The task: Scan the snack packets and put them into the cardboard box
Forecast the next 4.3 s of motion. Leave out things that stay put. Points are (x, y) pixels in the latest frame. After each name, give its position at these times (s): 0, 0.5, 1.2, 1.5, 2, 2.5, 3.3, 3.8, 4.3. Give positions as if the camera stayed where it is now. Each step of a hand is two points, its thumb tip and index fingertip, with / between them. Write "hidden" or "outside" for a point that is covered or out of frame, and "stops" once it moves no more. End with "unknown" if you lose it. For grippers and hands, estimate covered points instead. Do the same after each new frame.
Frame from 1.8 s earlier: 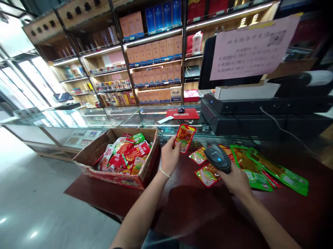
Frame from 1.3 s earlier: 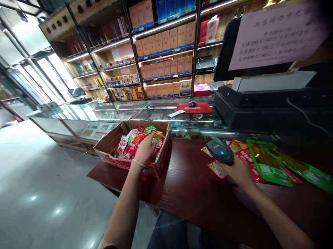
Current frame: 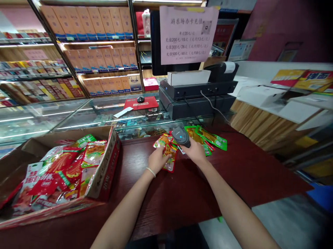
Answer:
black handheld barcode scanner: (181, 137) (172, 144) (172, 145) (172, 140) (148, 135) (139, 138) (185, 131) (183, 135) (179, 138)
small red and yellow snack packet: (169, 158) (156, 142) (156, 143) (153, 142) (109, 138) (95, 152) (80, 157) stops
small red and yellow snack packet: (160, 142) (160, 142) (160, 142) (160, 142) hidden hidden (163, 139) (162, 141) (151, 139)
left hand: (170, 155)/(166, 152) (153, 144)/(151, 140) (153, 143)/(152, 140) (151, 144)/(151, 142) (88, 148)/(86, 137) (70, 153)/(76, 144) (163, 143)/(161, 140) (161, 147)/(158, 142) (149, 143)/(147, 141)
right hand: (181, 145)/(184, 139) (173, 152)/(176, 138) (172, 152)/(174, 143) (172, 148)/(175, 141) (148, 145)/(151, 137) (140, 148)/(143, 140) (182, 140)/(187, 136) (181, 143)/(187, 136) (179, 146)/(183, 140)

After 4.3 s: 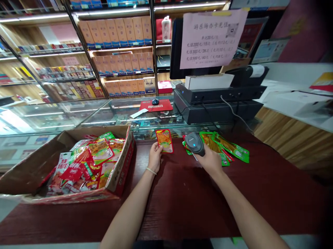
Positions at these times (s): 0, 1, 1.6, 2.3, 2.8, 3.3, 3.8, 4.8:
black handheld barcode scanner: (195, 144) (191, 148) (188, 151) (160, 143) (151, 145) (214, 142) (282, 157) (253, 149)
small red and yellow snack packet: (164, 141) (163, 144) (164, 143) (116, 128) (109, 154) (116, 148) stops
long green snack packet: (234, 149) (234, 149) (234, 149) (234, 149) (234, 149) (234, 149) (232, 148) (193, 149)
long green snack packet: (213, 147) (213, 147) (213, 147) (213, 147) (213, 147) (213, 147) (213, 147) (174, 150)
long red snack packet: (228, 156) (228, 156) (228, 156) (228, 156) (228, 156) hidden hidden (211, 168)
long red snack packet: (202, 155) (202, 155) (202, 155) (202, 155) (202, 155) (202, 155) (202, 155) (162, 152)
left hand: (163, 146)/(161, 143) (165, 146)/(164, 144) (164, 146)/(164, 144) (106, 142)/(105, 130) (101, 158)/(105, 150) (177, 149)/(179, 144) (234, 156)/(243, 151) (201, 157)/(196, 154)
right hand: (194, 152)/(199, 146) (190, 156)/(194, 144) (189, 159)/(190, 145) (161, 153)/(164, 143) (153, 156)/(156, 147) (213, 152)/(216, 145) (278, 166)/(283, 159) (248, 159)/(251, 152)

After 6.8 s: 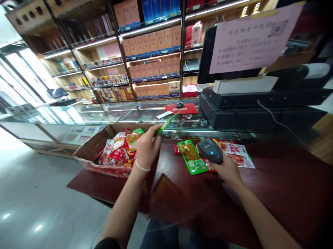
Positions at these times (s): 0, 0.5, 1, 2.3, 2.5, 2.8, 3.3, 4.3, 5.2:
black handheld barcode scanner: (210, 150) (202, 147) (220, 144) (225, 146) (226, 146) (222, 146) (212, 154) (210, 140) (235, 143)
long green snack packet: (166, 124) (132, 136) stops
long green snack packet: (192, 156) (192, 156) (194, 158) (188, 146) (179, 144) (177, 143) (177, 143) (134, 132) (133, 145)
long red snack packet: (210, 166) (210, 166) (210, 166) (210, 166) (210, 166) (210, 166) (210, 166) (210, 166) (222, 166)
left hand: (159, 136)/(161, 126) (132, 141)/(135, 135) (186, 147)/(190, 143) (184, 147)/(186, 146) (178, 145)/(177, 141) (175, 145)/(176, 143) (175, 145)/(178, 140) (135, 131)/(136, 130) (214, 159)/(212, 151)
right hand: (210, 159)/(211, 151) (199, 156)/(203, 147) (217, 154)/(221, 147) (220, 153)/(225, 148) (219, 154)/(225, 148) (218, 155)/(222, 146) (211, 162)/(208, 152) (204, 147)/(208, 146) (234, 152)/(237, 148)

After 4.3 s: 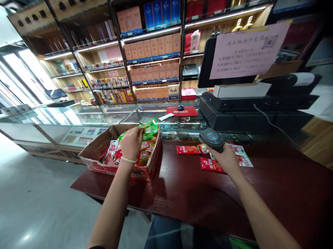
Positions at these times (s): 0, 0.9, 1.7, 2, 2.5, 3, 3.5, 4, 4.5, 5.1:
black handheld barcode scanner: (212, 140) (235, 143) (235, 143) (204, 141) (197, 154) (196, 137) (161, 136) (200, 135) (231, 141) (218, 148)
long green snack packet: (143, 131) (142, 144) stops
long red snack packet: (212, 165) (222, 164) (193, 147) (180, 145) (180, 145) (172, 129) (134, 141) (129, 144) stops
long red snack packet: (188, 150) (188, 150) (188, 150) (188, 150) (188, 150) (188, 150) (188, 150) (188, 150) (192, 149) (184, 144)
left hand: (143, 131)/(143, 131) (216, 158)/(214, 150) (183, 140)/(195, 143) (183, 146)/(183, 143) (182, 149)/(181, 145) (170, 135)/(169, 125) (138, 147)/(140, 141) (182, 143)/(184, 139) (196, 156)/(190, 144) (188, 145)/(185, 143)
right hand: (207, 146)/(210, 145) (234, 151)/(237, 148) (230, 151)/(233, 148) (203, 149)/(205, 141) (199, 161)/(198, 150) (196, 146)/(196, 140) (162, 143)/(164, 137) (199, 144)/(202, 139) (228, 149)/(232, 147) (218, 155)/(222, 149)

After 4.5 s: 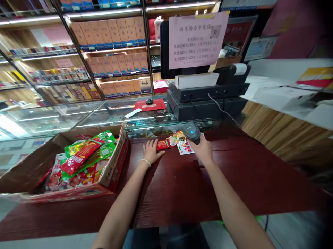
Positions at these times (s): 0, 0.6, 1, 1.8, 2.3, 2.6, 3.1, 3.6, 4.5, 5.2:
black handheld barcode scanner: (191, 132) (181, 140) (176, 144) (176, 141) (143, 132) (117, 139) (136, 136) (195, 129) (196, 136) (172, 151)
long red snack packet: (161, 145) (150, 142) (159, 142) (157, 140) (105, 128) (85, 150) (81, 158) stops
small yellow and clear snack packet: (178, 138) (178, 138) (178, 138) (178, 138) (178, 138) (178, 138) (178, 138) (177, 137) (173, 139) (153, 142)
left hand: (164, 152)/(158, 140) (153, 143)/(151, 140) (155, 147)/(155, 141) (154, 144)/(152, 138) (91, 143)/(90, 134) (73, 158)/(76, 150) (97, 151)/(100, 139) (170, 140)/(169, 135) (169, 137)/(170, 137) (148, 143)/(147, 142)
right hand: (189, 140)/(192, 137) (181, 148)/(184, 141) (176, 153)/(179, 141) (177, 149)/(178, 142) (144, 143)/(146, 135) (118, 149)/(121, 140) (137, 146)/(140, 138) (193, 138)/(196, 134) (193, 144)/(199, 137) (175, 160)/(174, 144)

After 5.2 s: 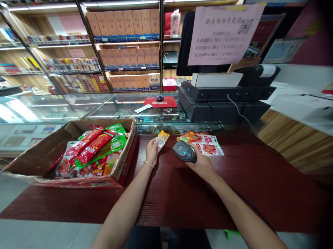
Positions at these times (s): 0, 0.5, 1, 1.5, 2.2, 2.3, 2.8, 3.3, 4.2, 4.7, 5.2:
black handheld barcode scanner: (185, 151) (185, 151) (171, 138) (153, 139) (215, 135) (223, 136) (222, 140) (215, 143) (200, 149) (196, 138) (152, 134)
small yellow and clear snack packet: (162, 139) (163, 139) (145, 125) (108, 143) hidden hidden hidden hidden hidden hidden hidden
small red and yellow snack packet: (188, 138) (188, 138) (188, 138) (188, 138) (187, 138) (189, 138) (188, 142) (180, 139) (174, 139) (168, 129) (118, 127)
left hand: (159, 141)/(158, 139) (160, 142)/(159, 139) (138, 130)/(138, 123) (106, 148)/(112, 140) (186, 141)/(189, 136) (194, 143)/(196, 138) (193, 148)/(191, 139) (184, 142)/(182, 139) (175, 143)/(174, 139) (168, 137)/(168, 134) (100, 140)/(105, 132)
right hand: (187, 161)/(188, 144) (185, 160)/(186, 149) (171, 148)/(173, 142) (153, 149)/(155, 142) (213, 143)/(216, 138) (220, 144)/(224, 140) (219, 147)/(223, 142) (213, 150)/(219, 143) (200, 157)/(200, 148) (195, 147)/(198, 141) (151, 145)/(155, 138)

